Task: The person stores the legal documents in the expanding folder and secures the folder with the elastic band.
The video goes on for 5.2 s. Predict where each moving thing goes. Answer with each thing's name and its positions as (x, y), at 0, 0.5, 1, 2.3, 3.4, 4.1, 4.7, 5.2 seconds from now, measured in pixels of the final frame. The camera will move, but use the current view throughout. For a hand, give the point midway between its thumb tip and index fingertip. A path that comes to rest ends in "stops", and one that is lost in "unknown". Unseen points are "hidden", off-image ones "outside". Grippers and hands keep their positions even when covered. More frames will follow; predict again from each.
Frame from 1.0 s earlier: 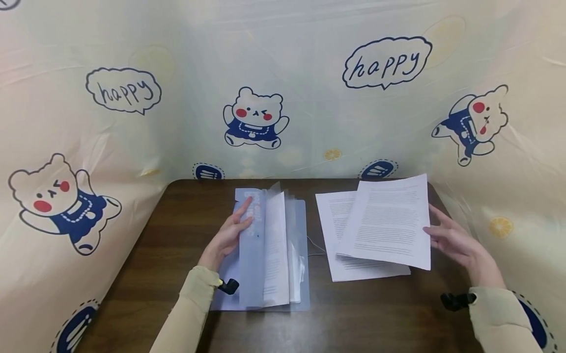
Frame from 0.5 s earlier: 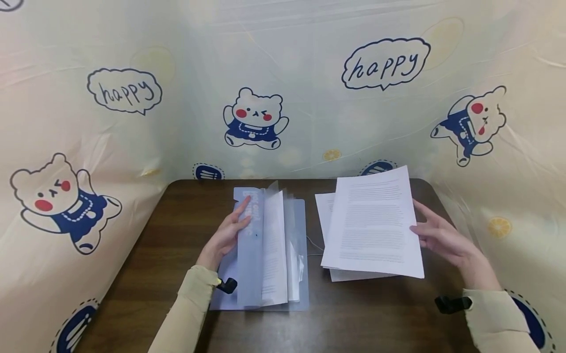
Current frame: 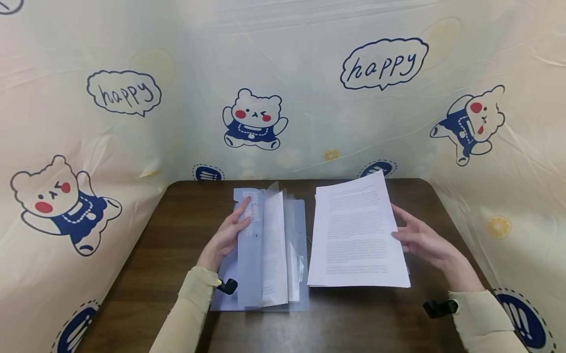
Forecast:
stack of printed white documents: (356, 234) (339, 243) (327, 246) (310, 243) (302, 244) stops
right hand: (383, 219) (366, 226) (349, 226) (327, 224) (312, 230) (310, 229) (306, 230) (312, 231)

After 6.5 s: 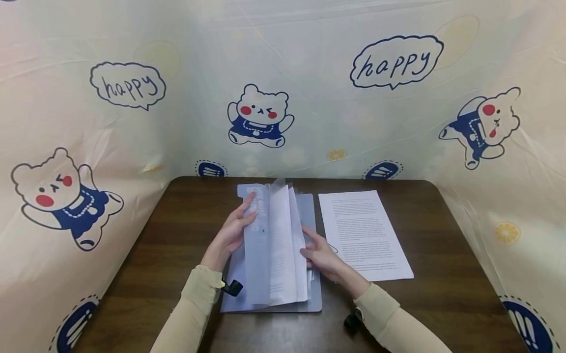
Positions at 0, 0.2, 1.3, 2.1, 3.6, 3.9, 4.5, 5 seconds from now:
right hand: (293, 239) (292, 240) (296, 247) (315, 235) (379, 225) (373, 227) (371, 230) (376, 236)

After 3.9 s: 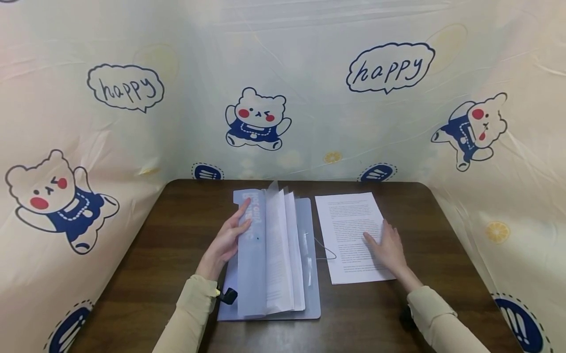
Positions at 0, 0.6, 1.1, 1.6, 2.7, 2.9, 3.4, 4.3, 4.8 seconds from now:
stack of printed white documents: (356, 237) (356, 237) (358, 239) (359, 241) (356, 243) (355, 241) (361, 232) (370, 222) (371, 221)
right hand: (369, 228) (367, 231) (372, 237) (371, 238) (381, 241) (380, 239) (386, 231) (399, 227) (401, 229)

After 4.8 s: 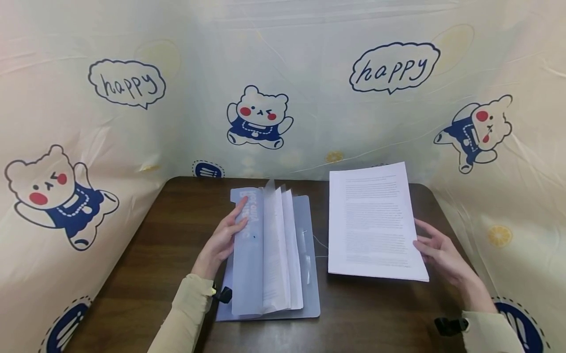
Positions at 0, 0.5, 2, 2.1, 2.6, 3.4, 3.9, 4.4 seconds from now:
blue expanding folder: (265, 254) (265, 255) (266, 254) (267, 254) (268, 253) (270, 253) (274, 253) (277, 253)
stack of printed white documents: (372, 223) (347, 242) (327, 248) (327, 247) (321, 249) (314, 249) stops
right hand: (403, 231) (375, 240) (350, 243) (352, 242) (342, 245) (323, 251) (314, 253) (310, 255)

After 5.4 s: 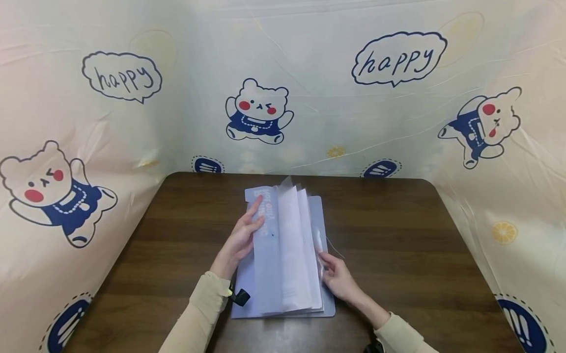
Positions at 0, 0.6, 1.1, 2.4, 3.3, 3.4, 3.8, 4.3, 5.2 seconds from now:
left hand: (254, 207) (262, 209) (273, 207) (300, 207) (303, 223) (301, 228) (299, 239) (293, 245) (281, 247)
right hand: (311, 262) (310, 260) (321, 258) (328, 252) (326, 249) (326, 248) (322, 241) (318, 238) (301, 254)

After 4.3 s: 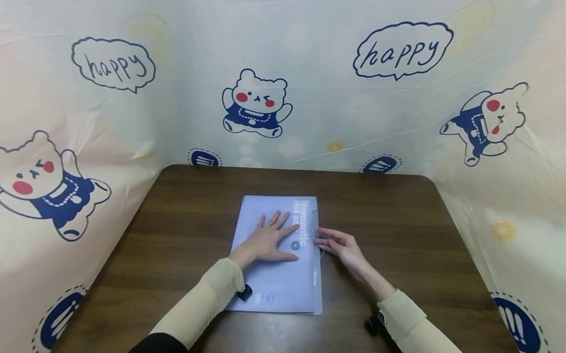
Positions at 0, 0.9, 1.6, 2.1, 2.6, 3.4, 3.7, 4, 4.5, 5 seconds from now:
left hand: (290, 241) (278, 243) (242, 246) stops
right hand: (315, 235) (298, 250) (296, 253) (292, 251) (288, 251) (287, 243) (299, 240) (296, 239) (296, 239) (291, 238)

